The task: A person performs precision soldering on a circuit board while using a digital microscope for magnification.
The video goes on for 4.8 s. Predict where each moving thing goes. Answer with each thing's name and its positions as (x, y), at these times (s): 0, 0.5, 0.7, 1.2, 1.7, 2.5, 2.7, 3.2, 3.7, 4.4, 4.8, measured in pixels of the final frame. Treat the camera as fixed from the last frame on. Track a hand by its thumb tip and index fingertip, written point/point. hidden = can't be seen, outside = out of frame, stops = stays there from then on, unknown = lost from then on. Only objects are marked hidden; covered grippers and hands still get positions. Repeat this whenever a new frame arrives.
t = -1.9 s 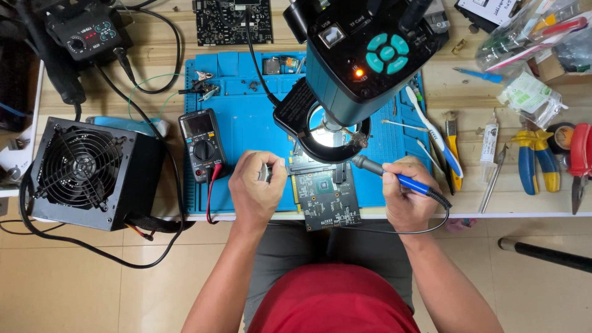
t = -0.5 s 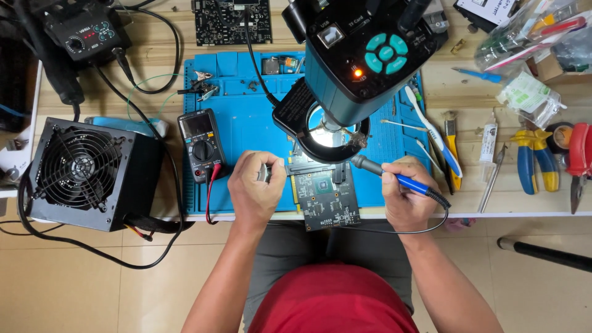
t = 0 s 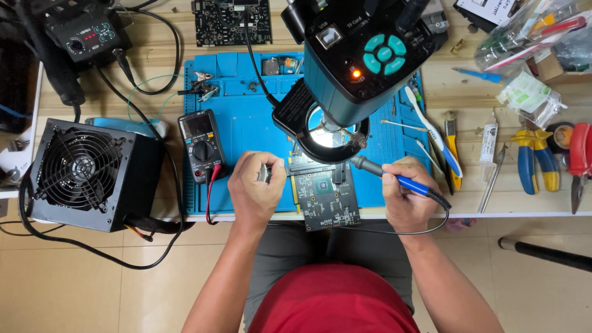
metal tweezers: (264, 173) (263, 173) (262, 173) (262, 173) (263, 173) (263, 173) (262, 173) (262, 173) (262, 172) (262, 173) (281, 162)
left hand: (277, 161)/(276, 165) (277, 160)/(276, 166) (277, 161)/(276, 166) (277, 161)/(276, 166) (277, 161)/(276, 166) (277, 161)/(276, 167) (277, 161)/(276, 166) (277, 161)/(276, 166) (277, 162)/(275, 167) (277, 160)/(276, 165) (292, 147)/(293, 150)

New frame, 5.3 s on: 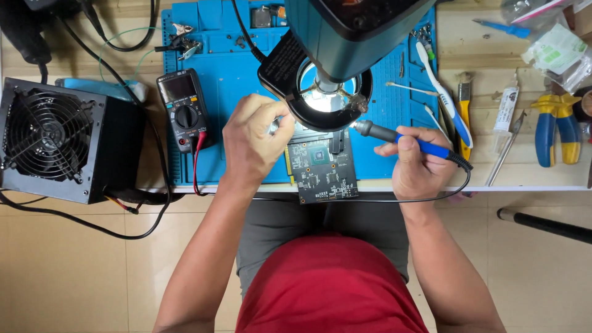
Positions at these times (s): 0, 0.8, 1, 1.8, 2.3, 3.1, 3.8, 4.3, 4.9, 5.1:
metal tweezers: (274, 127) (274, 126) (270, 123) (285, 115) hidden hidden hidden hidden hidden hidden
left hand: (286, 112)/(288, 117) (284, 114)/(288, 118) (282, 110)/(285, 115) (297, 107)/(291, 110) (297, 108)/(290, 100) (304, 106)/(290, 99) (302, 106)/(291, 98) (305, 105)/(294, 97) stops

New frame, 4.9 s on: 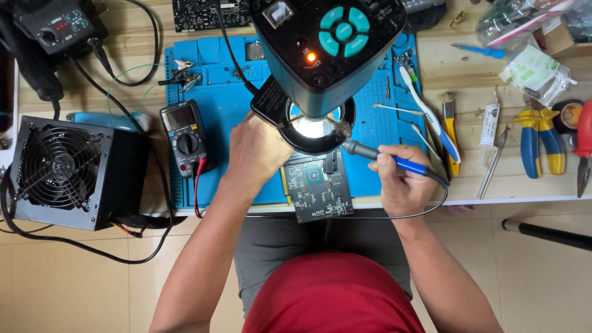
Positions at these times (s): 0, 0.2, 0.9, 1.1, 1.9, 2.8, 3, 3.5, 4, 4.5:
metal tweezers: hidden hidden hidden hidden hidden hidden (275, 135) (255, 146) (246, 151) (249, 150)
left hand: (297, 127)/(285, 122) (298, 125)/(286, 120) (297, 125)/(286, 121) (296, 125)/(285, 122) (296, 125)/(287, 121) (294, 125)/(285, 118) (288, 128)/(281, 122) (267, 133)/(269, 137) (260, 136)/(261, 142) (262, 135)/(263, 141)
right hand: (382, 152)/(380, 148) (384, 153)/(382, 148) (383, 154)/(382, 149) (384, 154)/(383, 149) (383, 152)/(382, 148) (383, 154)/(381, 149) (383, 157)/(382, 153) (380, 161)/(380, 160) stops

